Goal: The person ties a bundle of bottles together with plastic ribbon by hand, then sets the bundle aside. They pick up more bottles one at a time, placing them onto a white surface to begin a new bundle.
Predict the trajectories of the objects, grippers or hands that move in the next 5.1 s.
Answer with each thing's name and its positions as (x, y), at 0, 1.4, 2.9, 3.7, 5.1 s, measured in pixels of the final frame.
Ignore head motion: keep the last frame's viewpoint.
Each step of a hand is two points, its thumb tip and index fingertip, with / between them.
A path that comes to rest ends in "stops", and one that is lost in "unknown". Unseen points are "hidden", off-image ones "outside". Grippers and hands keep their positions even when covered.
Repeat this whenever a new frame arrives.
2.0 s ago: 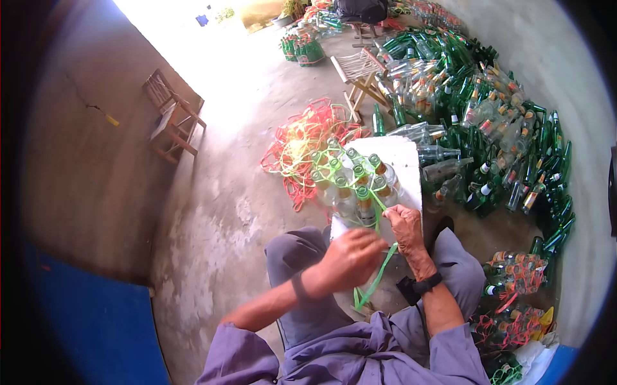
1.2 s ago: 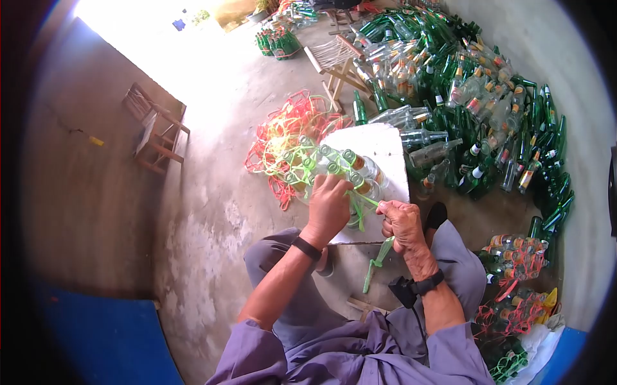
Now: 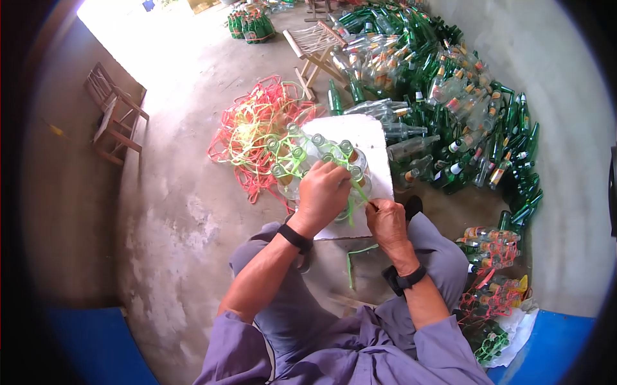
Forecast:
green plastic ribbon: (360, 193) (348, 185) (346, 187) (344, 180) (350, 183)
left hand: (346, 183)/(346, 179) (343, 192)/(343, 185) (342, 196)/(341, 193) (342, 188)/(344, 188) (347, 191)/(342, 188)
right hand: (367, 205)/(369, 203) (356, 188)/(349, 183) (351, 190)/(343, 182) (348, 189)/(350, 177) (354, 183)/(347, 195)

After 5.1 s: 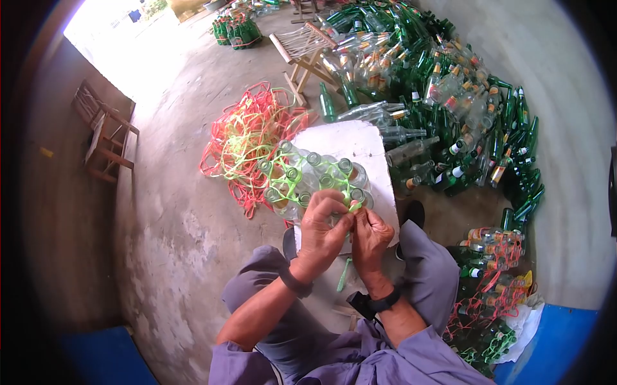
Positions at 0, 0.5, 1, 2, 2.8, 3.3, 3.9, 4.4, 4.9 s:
green plastic ribbon: (352, 207) (352, 208) (350, 208) (350, 205) (349, 202) (351, 212) (357, 223) (350, 226) (352, 220)
left hand: (349, 217)/(344, 214) (349, 220)/(344, 216) (344, 221)/(341, 216) (346, 218)/(343, 215) (344, 216)/(342, 210) (348, 205)/(347, 201) stops
right hand: (356, 207)/(349, 219) (353, 213)/(350, 210) (352, 213)/(350, 206) (350, 207)/(345, 211) (358, 209)/(351, 208) (362, 212)/(364, 219) (385, 247)/(391, 256) (368, 263)/(373, 275) (393, 258)/(407, 270)

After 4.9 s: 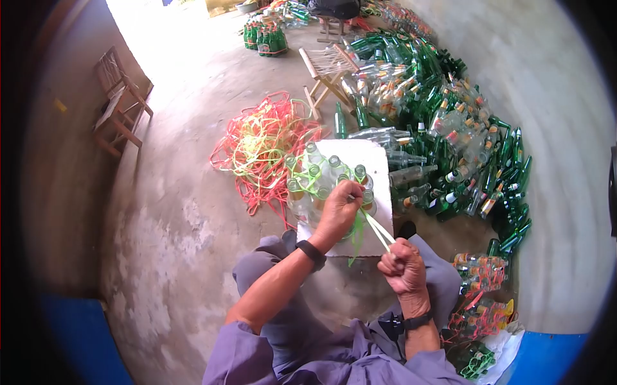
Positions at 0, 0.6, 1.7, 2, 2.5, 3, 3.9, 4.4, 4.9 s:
green plastic ribbon: (362, 213) (359, 209) (345, 218) (340, 218) (337, 218) (329, 223) (334, 210) stops
left hand: (359, 199)/(359, 197) (341, 209)/(343, 199) (301, 184)/(295, 177) (303, 173)/(307, 170) (303, 167)/(307, 171) (290, 169)/(299, 170) (293, 167)/(307, 169) (321, 161)/(308, 147) (324, 167)/(302, 150)
right hand: (395, 246)/(405, 259) (412, 210)/(398, 217) (377, 188)/(369, 202) (380, 198)/(366, 207) (397, 174)/(387, 179) (378, 184)/(369, 181) (352, 164)/(353, 169) (347, 173)/(358, 177) (353, 179)/(351, 176)

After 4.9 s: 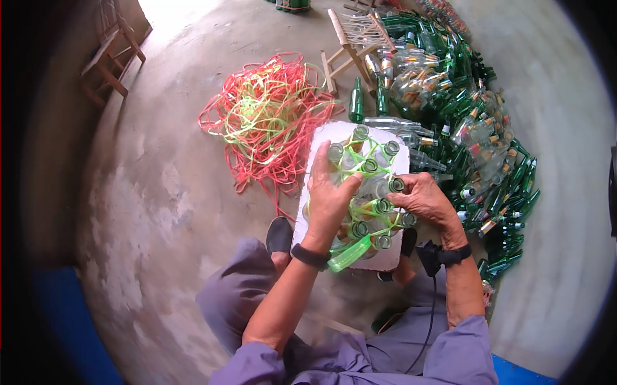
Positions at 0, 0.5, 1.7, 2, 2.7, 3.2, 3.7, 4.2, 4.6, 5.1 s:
bundle of clear glass bottles: (361, 193) (360, 193) (354, 202) (350, 200) (349, 198) (357, 197) (353, 199) (351, 195) stops
green plastic ribbon: (364, 242) (366, 240) (319, 225) (315, 223) (315, 223) (326, 225) (322, 221) (317, 220) (318, 219) (314, 216)
left hand: (358, 176)/(328, 143) (357, 179)/(328, 144) (353, 167)/(355, 148) (343, 170)/(333, 160) (351, 203)/(347, 172) (350, 180)/(346, 167) (345, 194)/(347, 177) (342, 187)/(342, 172) (341, 188)/(341, 171) (328, 184)/(330, 166)
right hand: (388, 197)/(384, 190) (391, 198)/(388, 186) (394, 212)/(378, 211) (392, 215)/(382, 208) (384, 213)/(371, 210) (388, 212)/(368, 213) (387, 211)/(369, 209) (380, 209)/(362, 211) (387, 207)/(365, 207) (390, 204)/(365, 207)

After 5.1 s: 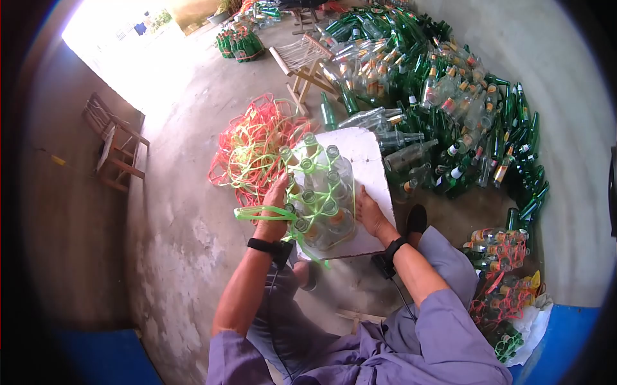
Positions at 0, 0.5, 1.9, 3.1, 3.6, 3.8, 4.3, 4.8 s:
green plastic ribbon: (292, 217) (295, 218) (296, 213) (296, 204) (284, 208) stops
left hand: (288, 188)/(290, 175) (282, 179)/(292, 175) (285, 173)/(296, 178) (234, 169)/(247, 164) (229, 168)/(242, 163) (231, 169)/(243, 163) (234, 168)/(246, 166) (242, 170)/(253, 170)
right hand: (360, 186)/(345, 198) (353, 191)/(351, 198) (327, 175)/(334, 190) (335, 194)/(332, 161) (322, 177)/(325, 148) (324, 183)/(314, 160) (325, 183)/(326, 171) (318, 186)/(318, 158)

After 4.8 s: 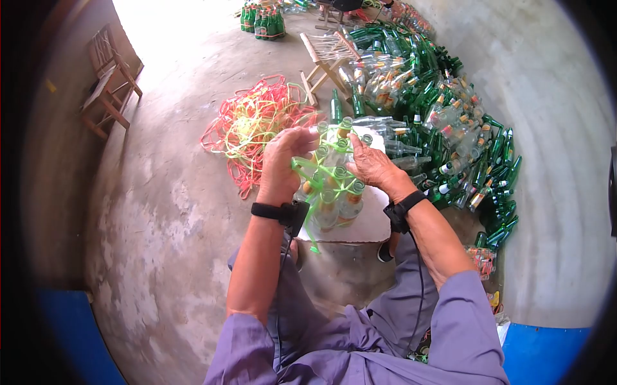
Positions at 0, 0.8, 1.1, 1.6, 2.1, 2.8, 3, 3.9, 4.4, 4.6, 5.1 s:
left hand: (294, 128)/(304, 132) (290, 127)/(301, 129) (290, 125)/(302, 127) (287, 129)/(296, 130) (276, 133)/(287, 132) (300, 133)/(305, 131) (306, 138)/(311, 137) (312, 143)/(319, 144) (318, 143)/(325, 145) (319, 144)/(327, 148) (325, 135)/(330, 137)
right hand: (348, 165)/(351, 142) (346, 166)/(349, 135) (338, 167)/(346, 138) (338, 169)/(344, 144) (334, 166)/(338, 142) (332, 170)/(342, 136) (333, 166)/(343, 139) (328, 170)/(341, 141) (330, 162)/(341, 147) (333, 166)/(342, 145) (337, 173)/(349, 148)

